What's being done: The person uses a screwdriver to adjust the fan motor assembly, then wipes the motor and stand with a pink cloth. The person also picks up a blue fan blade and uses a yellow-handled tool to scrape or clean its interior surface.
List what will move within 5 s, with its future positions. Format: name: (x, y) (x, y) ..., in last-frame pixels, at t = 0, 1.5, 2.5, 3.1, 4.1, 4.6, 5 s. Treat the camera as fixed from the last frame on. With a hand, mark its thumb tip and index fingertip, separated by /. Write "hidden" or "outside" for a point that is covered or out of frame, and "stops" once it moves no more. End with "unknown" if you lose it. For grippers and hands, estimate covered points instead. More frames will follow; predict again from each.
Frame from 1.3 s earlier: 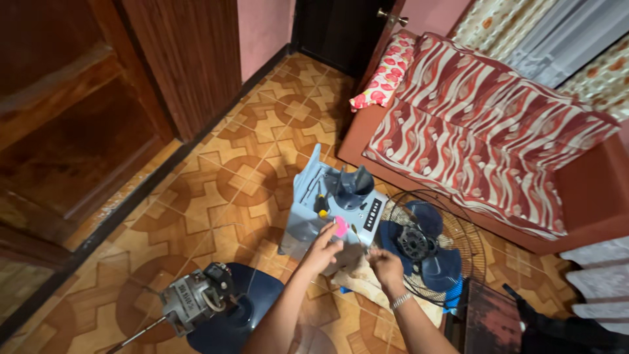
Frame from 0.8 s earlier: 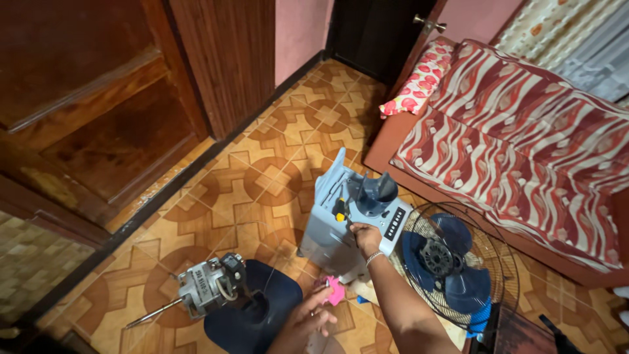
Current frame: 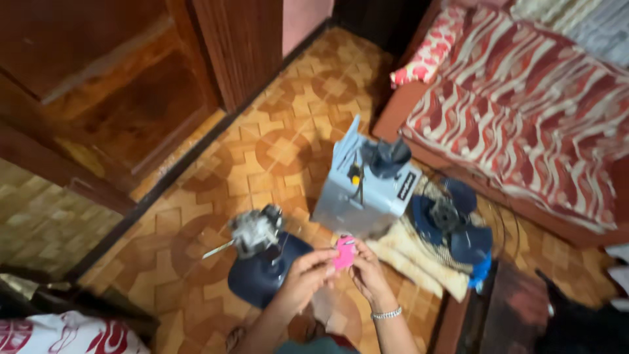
pink cloth: (344, 253) (210, 330) (179, 246) (211, 243) (224, 231) (232, 211) (250, 242)
fan stand with exposed motor: (255, 232) (255, 232) (255, 232) (252, 247) (256, 250) (251, 247) (252, 252)
left hand: (330, 271)/(337, 258) (196, 340)/(212, 334) (175, 250)/(191, 240) (207, 248)/(214, 243) (214, 236)/(219, 235) (228, 219)/(230, 219) (240, 244)/(242, 241)
right hand: (350, 258)/(345, 243) (254, 310)/(254, 298) (260, 291)/(277, 272) (227, 277)/(257, 229) stops

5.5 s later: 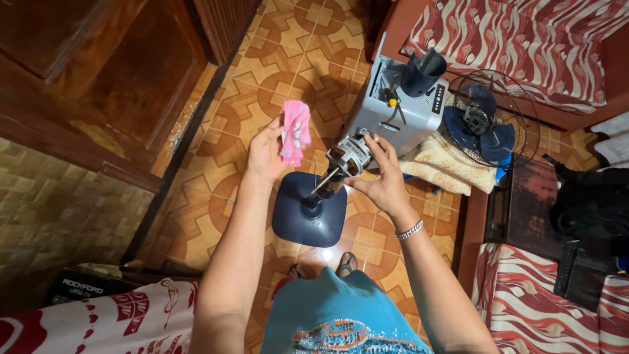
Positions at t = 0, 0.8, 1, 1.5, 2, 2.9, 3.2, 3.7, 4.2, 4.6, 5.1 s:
pink cloth: (294, 132) (302, 158) (316, 160) (335, 171) (329, 171) (316, 181) (348, 160) (330, 167) (331, 189) (334, 161) (337, 181)
fan stand with exposed motor: (350, 156) (339, 161) (346, 157) (365, 158) (372, 152) (369, 151) (372, 152) (371, 154) (369, 152) stops
left hand: (282, 129)/(296, 112) (301, 157)/(303, 156) (315, 159)/(317, 157) (338, 171)/(340, 167) (329, 168)/(334, 161) (320, 182)/(318, 173) (344, 169)/(342, 159) (330, 171)/(329, 162) (332, 192)/(333, 180) (335, 162)/(336, 152) (334, 182)/(338, 170)
right hand: (346, 183)/(366, 135) (334, 188)/(352, 141) (346, 184)/(353, 135) (358, 185)/(384, 129) (359, 162)/(391, 141) (375, 170)/(373, 124) (370, 178)/(387, 132) (377, 181)/(383, 143) (376, 179)/(386, 141) (385, 180)/(392, 155) (387, 180)/(391, 157)

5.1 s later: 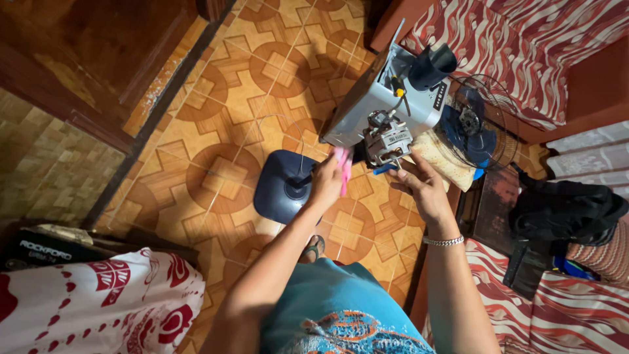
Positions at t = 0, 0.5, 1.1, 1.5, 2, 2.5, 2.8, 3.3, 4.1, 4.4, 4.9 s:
pink cloth: (343, 167) (345, 180) (322, 194) (328, 167) (326, 179) (335, 172) (359, 169) (372, 168) (387, 197) (375, 193) (360, 162)
fan stand with exposed motor: (386, 140) (385, 140) (388, 138) (390, 139) (385, 140) (386, 144) (383, 144) (384, 142) (392, 139) (387, 140) (374, 128)
left hand: (340, 168)/(346, 156) (343, 178)/(349, 169) (322, 192)/(324, 186) (336, 180)/(342, 168) (335, 182)/(334, 176) (339, 169)/(337, 169) (357, 178)/(363, 170) (363, 185)/(372, 175) (389, 183)/(389, 177) (394, 179)/(391, 165) (369, 164)/(371, 154)
right hand: (403, 173)/(407, 150) (402, 174)/(406, 153) (403, 172)/(409, 151) (402, 174)/(408, 153) (399, 175)/(405, 153) (401, 175)/(406, 153) (398, 176)/(405, 155) (396, 177)/(403, 154) (387, 195)/(381, 189) (378, 193)/(376, 188) (366, 161)/(362, 156)

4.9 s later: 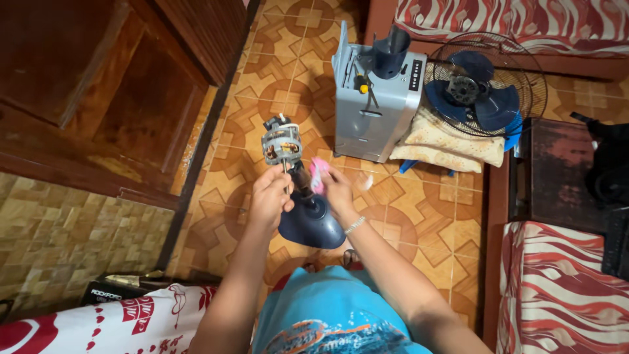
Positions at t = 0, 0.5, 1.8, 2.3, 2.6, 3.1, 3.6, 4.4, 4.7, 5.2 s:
pink cloth: (318, 174) (307, 175) (320, 219) (306, 179) (310, 171) (312, 183) (298, 194) (305, 187) (310, 206) (298, 204)
left hand: (287, 177)/(290, 167) (291, 182)/(294, 170) (285, 185)/(290, 175) (289, 187)/(293, 177) (291, 185)/(294, 175) (295, 185)/(299, 175) (296, 185)/(301, 179) (289, 191)/(293, 182) (307, 217)/(302, 196) (294, 194)/(291, 184)
right hand: (322, 172)/(321, 168) (309, 173)/(305, 170) (321, 204)/(320, 210) (309, 180)/(302, 166) (308, 175)/(307, 175) (313, 178)/(312, 178) (298, 190)/(285, 189) (311, 184)/(307, 179) (315, 204)/(312, 201) (316, 194)/(314, 181)

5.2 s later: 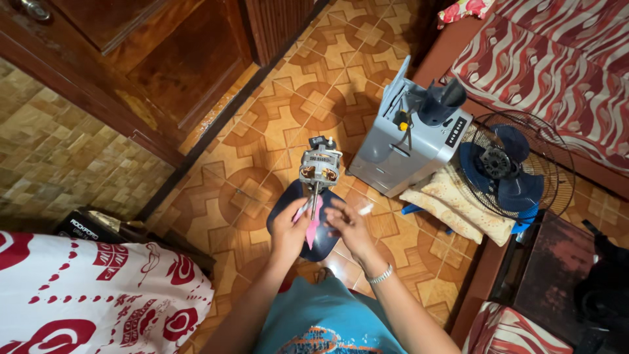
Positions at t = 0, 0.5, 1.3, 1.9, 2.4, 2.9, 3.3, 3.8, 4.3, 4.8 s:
pink cloth: (312, 221) (302, 199) (296, 203) (295, 203) (294, 187) (291, 186) (289, 186) (301, 203) (325, 217) (373, 240)
fan stand with exposed motor: (319, 166) (318, 165) (321, 168) (321, 172) (325, 177) (319, 174) (320, 180) (338, 198) (397, 236) (408, 256)
left hand: (311, 210)/(312, 199) (304, 206)/(304, 191) (293, 201)/(294, 190) (290, 198)/(291, 192) (289, 187)/(298, 175) (308, 188)/(314, 179) (299, 194)/(303, 189) (301, 207)/(306, 206) (327, 224)/(333, 227) (366, 253)/(380, 240)
right hand: (330, 217)/(331, 202) (319, 204)/(326, 186) (320, 202)/(322, 188) (306, 200)/(319, 187) (315, 203)/(326, 196) (312, 200)/(323, 192) (309, 200)/(322, 191) (327, 220)/(335, 215) (375, 258)/(383, 247) (383, 281)/(396, 260)

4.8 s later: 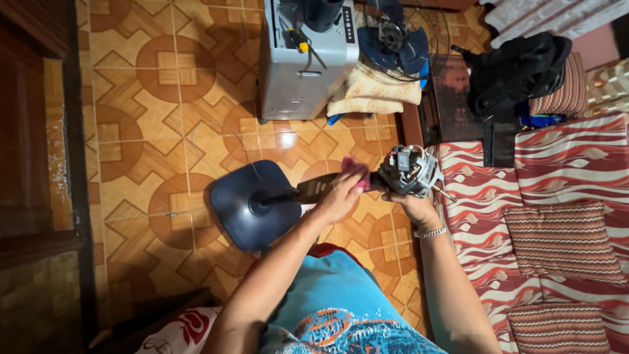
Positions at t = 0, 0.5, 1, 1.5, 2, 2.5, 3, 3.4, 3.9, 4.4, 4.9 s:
pink cloth: (356, 174) (368, 182) (345, 173) (356, 171) (374, 168) (349, 153) (343, 155) (342, 169) (321, 152) (342, 176) (334, 174)
fan stand with exposed motor: (408, 171) (438, 174) (442, 167) (433, 165) (400, 152) (383, 151) (375, 152) (373, 153) (368, 153) (370, 154) (364, 156)
left hand: (358, 188)/(362, 169) (376, 205)/(379, 181) (356, 197)/(353, 166) (357, 184)/(365, 163) (371, 171)/(379, 162) (344, 145)/(345, 142) (353, 154)/(347, 143) (347, 148)/(344, 144) (314, 135)/(313, 134) (342, 152)/(340, 144) (334, 148)/(334, 148)
right hand: (386, 199)/(383, 175) (413, 196)/(409, 184) (416, 188)/(412, 173) (406, 188)/(405, 177) (375, 176)/(378, 159) (363, 179)/(364, 163) (356, 181)/(356, 170) (353, 183)/(352, 173) (347, 181)/(349, 166) (343, 183)/(345, 165) (341, 185)/(342, 170)

